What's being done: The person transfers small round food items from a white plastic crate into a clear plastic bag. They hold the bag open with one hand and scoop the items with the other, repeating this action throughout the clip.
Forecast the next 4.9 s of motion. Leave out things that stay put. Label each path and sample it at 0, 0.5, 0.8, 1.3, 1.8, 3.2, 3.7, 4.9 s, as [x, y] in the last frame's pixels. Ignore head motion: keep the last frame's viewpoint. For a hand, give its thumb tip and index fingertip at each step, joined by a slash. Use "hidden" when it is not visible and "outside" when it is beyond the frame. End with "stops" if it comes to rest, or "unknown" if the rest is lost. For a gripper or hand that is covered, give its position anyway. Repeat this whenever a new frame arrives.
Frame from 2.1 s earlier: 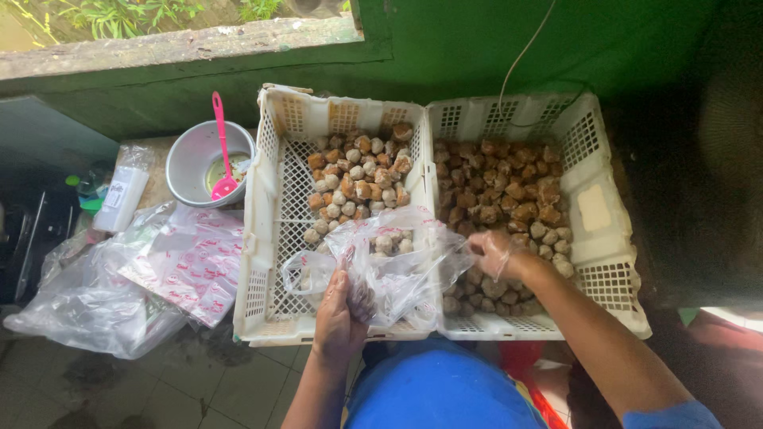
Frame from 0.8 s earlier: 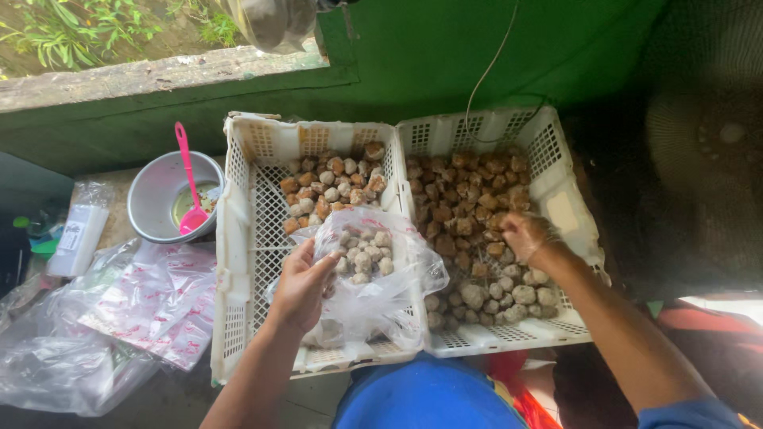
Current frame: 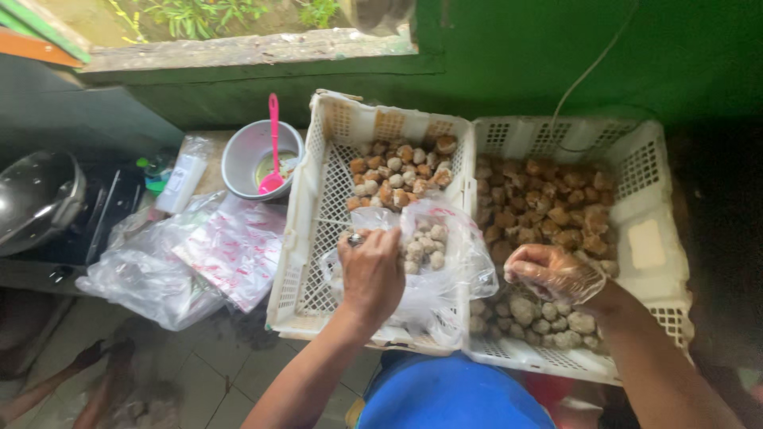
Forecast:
left hand: [394, 250]/[396, 234] [376, 237]/[385, 230] [388, 243]/[394, 228] [392, 244]/[398, 233] [384, 244]/[394, 230] [384, 241]/[393, 226] [367, 252]/[379, 235] [369, 246]/[381, 230]
right hand: [516, 267]/[510, 276] [549, 248]/[550, 244] [589, 295]/[596, 292] [490, 282]/[479, 250] [548, 300]/[548, 296] [528, 256]/[517, 263] [586, 247]/[585, 237] [589, 262]/[592, 253]

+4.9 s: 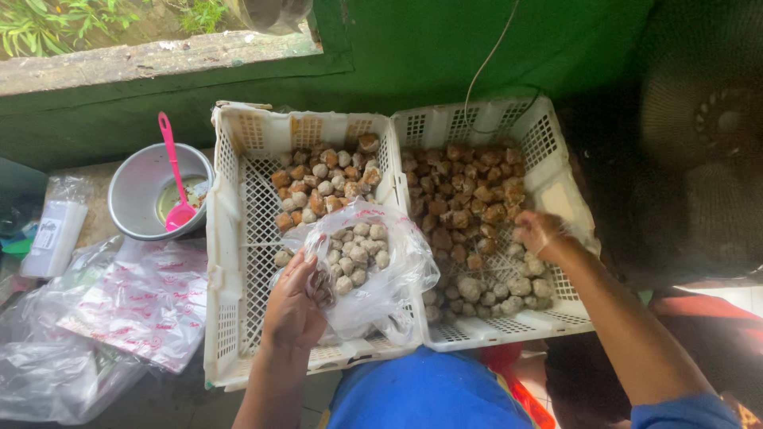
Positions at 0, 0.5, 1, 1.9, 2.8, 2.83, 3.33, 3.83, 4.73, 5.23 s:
right hand: [515, 231]/[516, 222] [484, 254]/[486, 247] [515, 206]/[515, 197] [467, 226]/[459, 205] [511, 233]/[510, 232] [508, 232]/[508, 231] [445, 248]/[431, 226] [510, 249]/[509, 244] [470, 261]/[467, 252] [450, 263]/[449, 264]

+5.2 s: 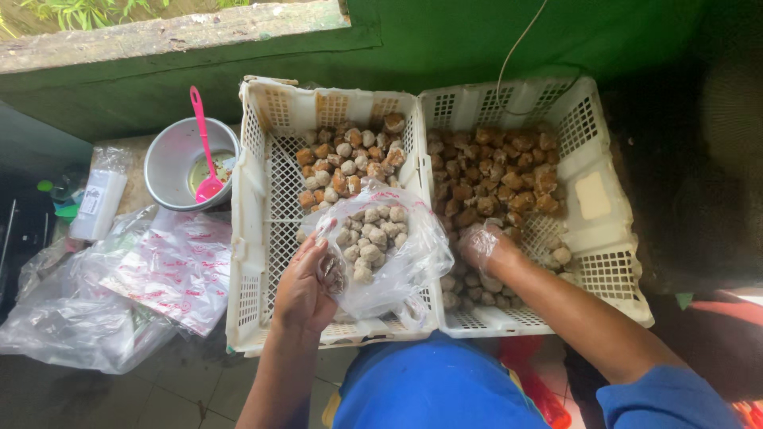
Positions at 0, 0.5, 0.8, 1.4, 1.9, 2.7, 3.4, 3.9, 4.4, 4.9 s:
left hand: [324, 243]/[337, 222] [337, 237]/[346, 217] [323, 239]/[337, 218] [327, 239]/[340, 215] [339, 235]/[349, 216] [331, 232]/[341, 212] [323, 239]/[333, 217] [326, 235]/[337, 214] stops
right hand: [472, 250]/[471, 251] [438, 235]/[429, 211] [457, 235]/[454, 234] [437, 261]/[438, 257] [433, 229]/[422, 222] [461, 227]/[453, 219] [519, 270]/[509, 262] [491, 273]/[483, 266] [448, 251]/[436, 221] [436, 241]/[433, 227]

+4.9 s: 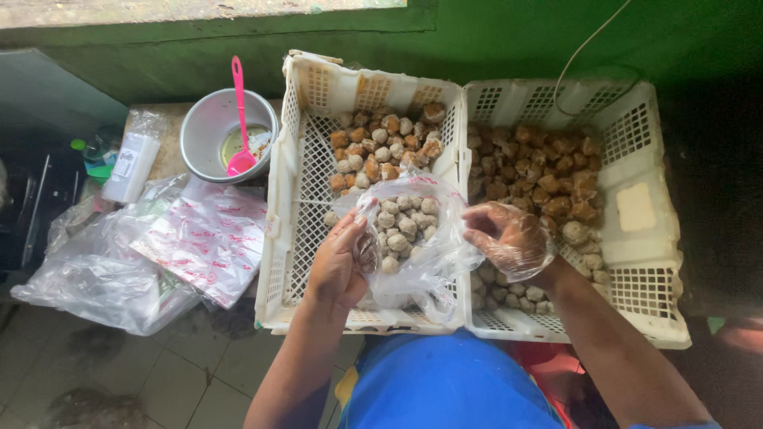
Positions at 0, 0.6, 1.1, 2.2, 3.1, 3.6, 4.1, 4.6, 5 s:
clear plastic bag with red print: [411, 238] [403, 234] [405, 242] [404, 243] [379, 246] [391, 245] stops
small grey meatball: hidden hidden [545, 254] [458, 235] hidden hidden hidden hidden hidden
left hand: [362, 220]/[373, 203] [361, 228]/[375, 209] [363, 223]/[376, 205] [364, 226]/[375, 209] [309, 241]/[322, 235] [342, 238]/[355, 228] [335, 230]/[347, 220] [329, 243]/[339, 232] [335, 238]/[345, 227]
right hand: [468, 238]/[465, 223] [391, 256]/[374, 241] [530, 265]/[528, 256] [451, 239]/[450, 238] [411, 218]/[400, 202] [418, 243]/[412, 208] [365, 243]/[369, 230] [416, 243]/[407, 231] [416, 257]/[403, 263]

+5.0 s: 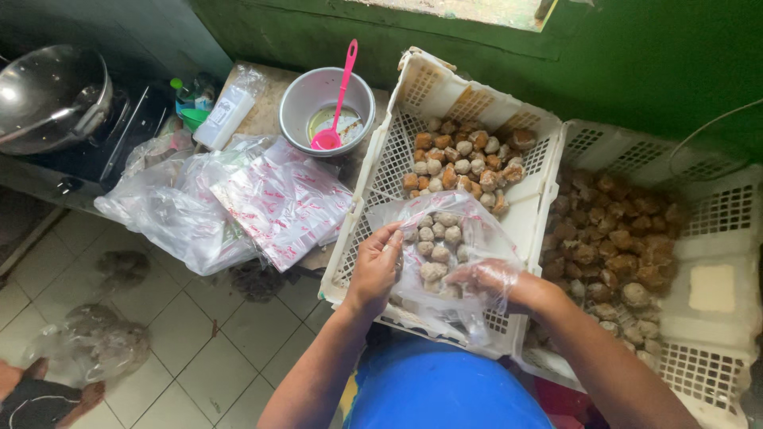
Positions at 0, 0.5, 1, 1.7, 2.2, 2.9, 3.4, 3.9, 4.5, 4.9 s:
clear plastic bag with red print: [444, 256] [453, 258] [449, 270] [448, 268] [447, 260] [445, 258] [451, 268] [446, 264] [457, 264] [453, 257]
left hand: [401, 234]/[413, 226] [415, 253]/[426, 242] [409, 283]/[408, 239] [411, 278]/[410, 237] [412, 271]/[411, 228] [404, 274]/[409, 229] [410, 289]/[416, 245] [411, 286]/[415, 241] [424, 260]/[421, 214] [423, 258]/[422, 218]
right hand: [466, 274]/[449, 276] [472, 275]/[472, 264] [474, 292]/[465, 293] [466, 305]/[464, 299] [449, 287]/[440, 272] [430, 306]/[425, 284] [490, 293]/[475, 271] [461, 301]/[450, 287] [508, 276]/[508, 270] [480, 276]/[475, 268]

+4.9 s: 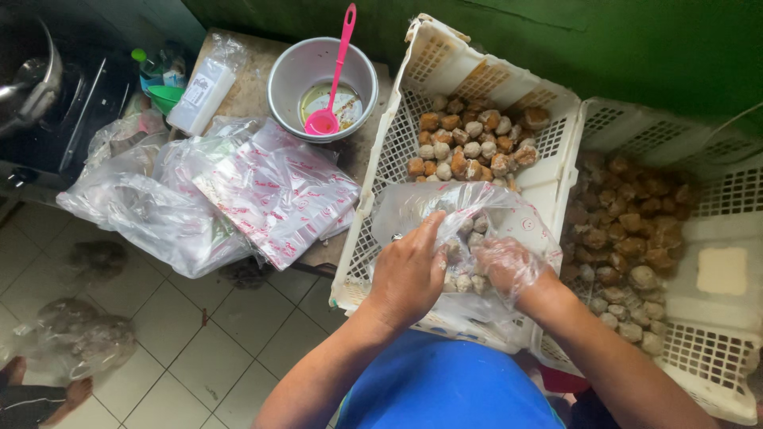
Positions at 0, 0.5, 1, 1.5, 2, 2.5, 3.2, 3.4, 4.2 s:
left hand: [440, 256]/[439, 213] [440, 250]/[443, 218] [436, 245]/[438, 215] [434, 243]/[434, 215] [430, 242]/[432, 213] [430, 253]/[434, 227] [428, 250]/[432, 229] stops
right hand: [492, 266]/[486, 257] [484, 254]/[478, 238] [479, 245]/[481, 228] [478, 279]/[465, 257] [444, 251]/[449, 227] [461, 296]/[445, 266] [495, 242]/[493, 241] [505, 255]/[502, 247] [502, 253]/[497, 241]

